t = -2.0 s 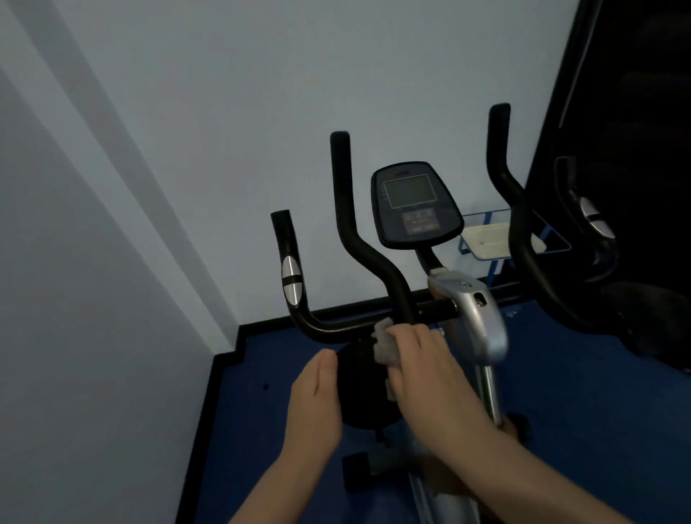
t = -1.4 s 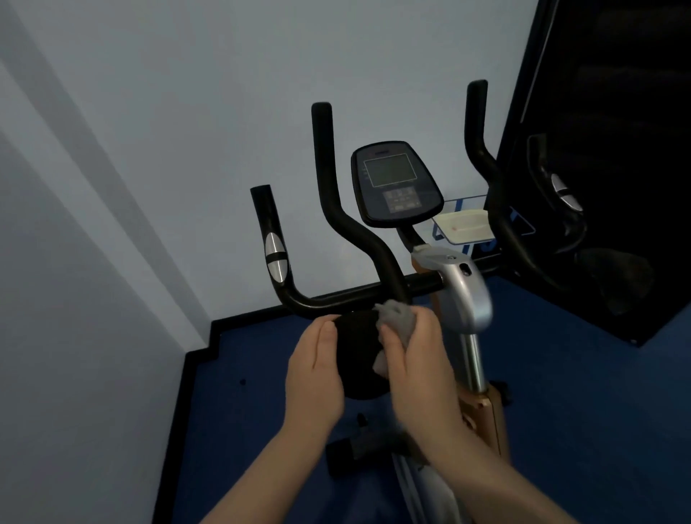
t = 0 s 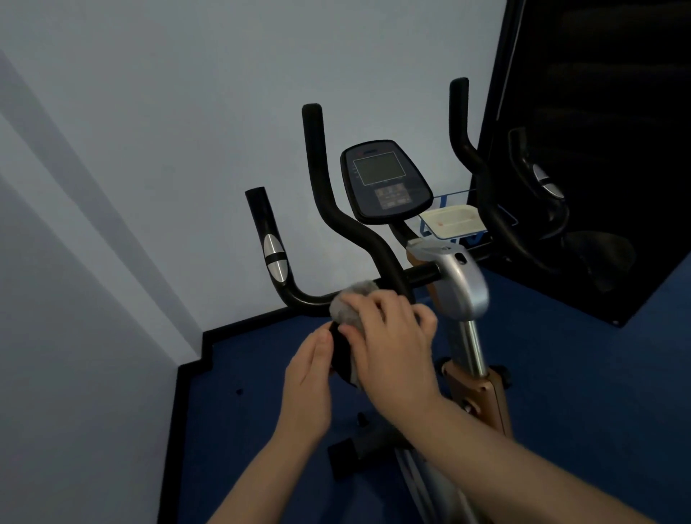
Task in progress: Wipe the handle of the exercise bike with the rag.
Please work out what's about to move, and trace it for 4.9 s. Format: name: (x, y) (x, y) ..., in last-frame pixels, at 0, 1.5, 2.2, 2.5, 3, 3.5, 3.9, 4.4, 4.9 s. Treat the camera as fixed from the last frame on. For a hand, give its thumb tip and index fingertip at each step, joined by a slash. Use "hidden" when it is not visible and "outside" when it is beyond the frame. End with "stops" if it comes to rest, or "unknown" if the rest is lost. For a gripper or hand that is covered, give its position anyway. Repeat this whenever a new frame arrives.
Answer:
gray rag: (352, 308) (425, 304) (396, 274) (385, 254) (362, 236) (365, 236) (363, 237) (365, 237) (374, 239)
left hand: (328, 333)/(353, 323) (364, 280)/(362, 312) (365, 262)/(375, 295) (334, 252)/(342, 271) (340, 258)/(332, 291) stops
right hand: (348, 325)/(351, 300) (411, 303)/(421, 292) (392, 278)/(396, 259) (374, 274)/(382, 235) (360, 230)/(363, 223) (363, 237)/(367, 230) (362, 242)/(365, 223) (363, 233)/(376, 234) (374, 239)/(382, 239)

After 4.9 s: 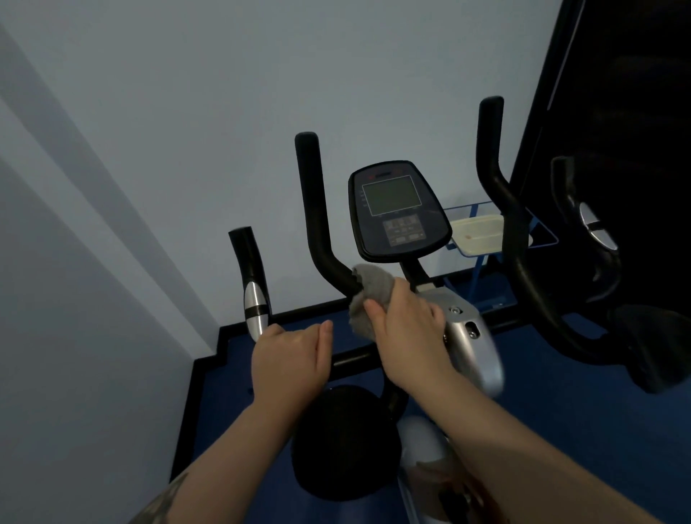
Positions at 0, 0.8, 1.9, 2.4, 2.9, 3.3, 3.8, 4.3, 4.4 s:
gray rag: (370, 295) (368, 298) (330, 260) (321, 248) (328, 256) (324, 253) (321, 211) (313, 182) (319, 195)
left hand: (326, 321)/(316, 357) (327, 321)/(317, 358) (272, 265)/(271, 242) (261, 258)/(227, 226) (262, 260)/(236, 232) stops
right hand: (369, 297)/(381, 293) (363, 301)/(380, 289) (323, 256)/(339, 256) (312, 239)/(330, 241) (321, 264)/(334, 252) (318, 252)/(335, 250) (310, 209)/(332, 209) (297, 188)/(320, 172) (310, 197)/(328, 190)

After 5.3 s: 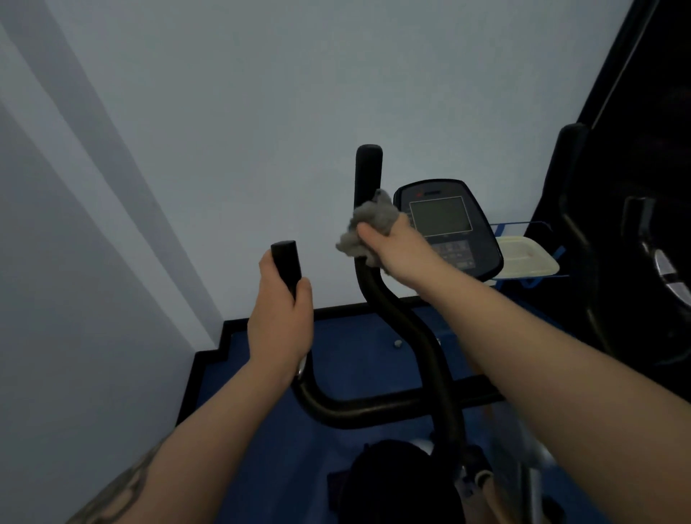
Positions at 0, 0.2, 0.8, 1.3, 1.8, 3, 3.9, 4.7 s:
gray rag: (369, 226) (376, 268) (433, 327) (388, 332) (367, 358) (365, 410) (313, 398) (292, 323)
left hand: (300, 277)/(281, 245) (301, 277)/(281, 245) (343, 308)/(321, 268) (397, 319)/(395, 302) (351, 326)/(360, 281) (279, 418)/(345, 407) (291, 279)/(304, 255) (301, 257)/(316, 239)
right hand: (355, 227)/(371, 224) (368, 281)/(379, 269) (420, 334)/(426, 326) (351, 381)/(388, 275) (368, 347)/(399, 335) (370, 384)/(360, 382) (296, 397)/(327, 395) (272, 322)/(307, 320)

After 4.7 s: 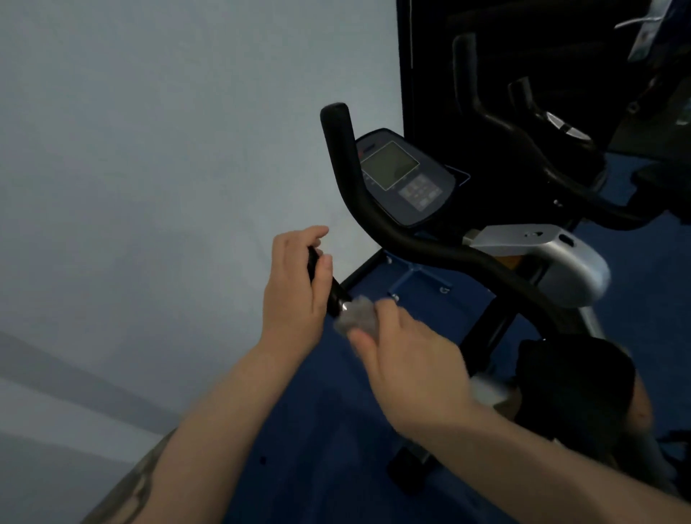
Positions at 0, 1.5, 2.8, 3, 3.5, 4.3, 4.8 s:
gray rag: (360, 320) (356, 320) (360, 329) (342, 307) (369, 335) (384, 350) (453, 355)
left hand: (321, 254)/(324, 228) (348, 249)/(324, 271) (338, 249)/(321, 265) (339, 246)/(321, 263) (337, 247)/(321, 264) (322, 235)/(319, 249) (341, 277)/(309, 265)
right hand: (350, 328)/(363, 312) (343, 331)/(355, 289) (355, 333)/(366, 324) (332, 310)/(352, 306) (362, 340)/(378, 328) (373, 349)/(379, 342) (452, 366)/(470, 354)

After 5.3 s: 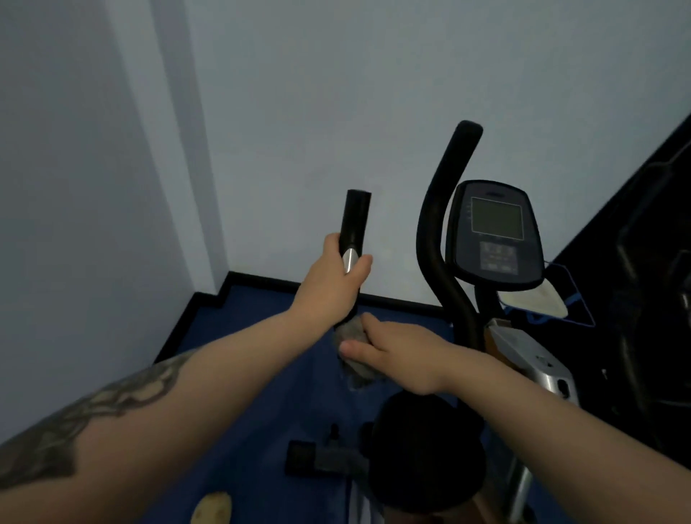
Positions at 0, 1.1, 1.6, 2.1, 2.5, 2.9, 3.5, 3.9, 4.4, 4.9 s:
gray rag: (357, 349) (360, 356) (363, 350) (373, 356) (365, 352) (359, 347) (372, 347) (371, 354) (399, 349) (457, 288)
left hand: (368, 250)/(352, 236) (369, 265)/(355, 268) (372, 267)/(357, 267) (370, 267)/(357, 266) (371, 267)/(357, 268) (373, 281)/(356, 273) (373, 287)/(361, 274) (369, 281)/(356, 266) (382, 288)/(401, 277) (414, 287)/(438, 293)
right hand: (336, 351)/(360, 353) (337, 346)/(354, 353) (352, 358)/(374, 360) (361, 371)/(383, 363) (349, 353)/(373, 359) (340, 355)/(370, 359) (355, 357)/(378, 362) (354, 364)/(374, 362) (393, 357)/(393, 347) (452, 298)/(457, 267)

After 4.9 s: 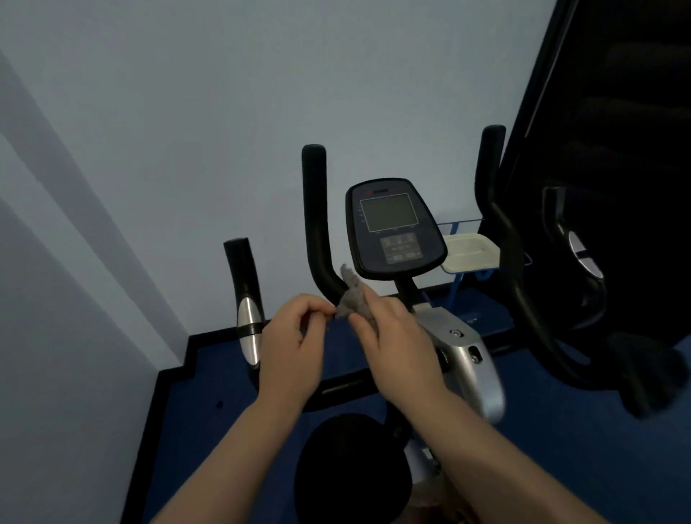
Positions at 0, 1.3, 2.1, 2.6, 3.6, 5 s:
gray rag: (355, 299) (418, 341) (417, 325) (409, 311) (437, 331) (399, 339)
left hand: (316, 313)/(336, 312) (384, 317)/(388, 305) (385, 315)/(392, 311) (385, 317)/(391, 315) (385, 319)/(391, 322) (371, 310)/(388, 303)
right hand: (351, 311)/(351, 279) (417, 362)/(403, 349) (419, 332)/(413, 317) (411, 306)/(404, 293) (438, 358)/(439, 329) (413, 336)/(391, 325)

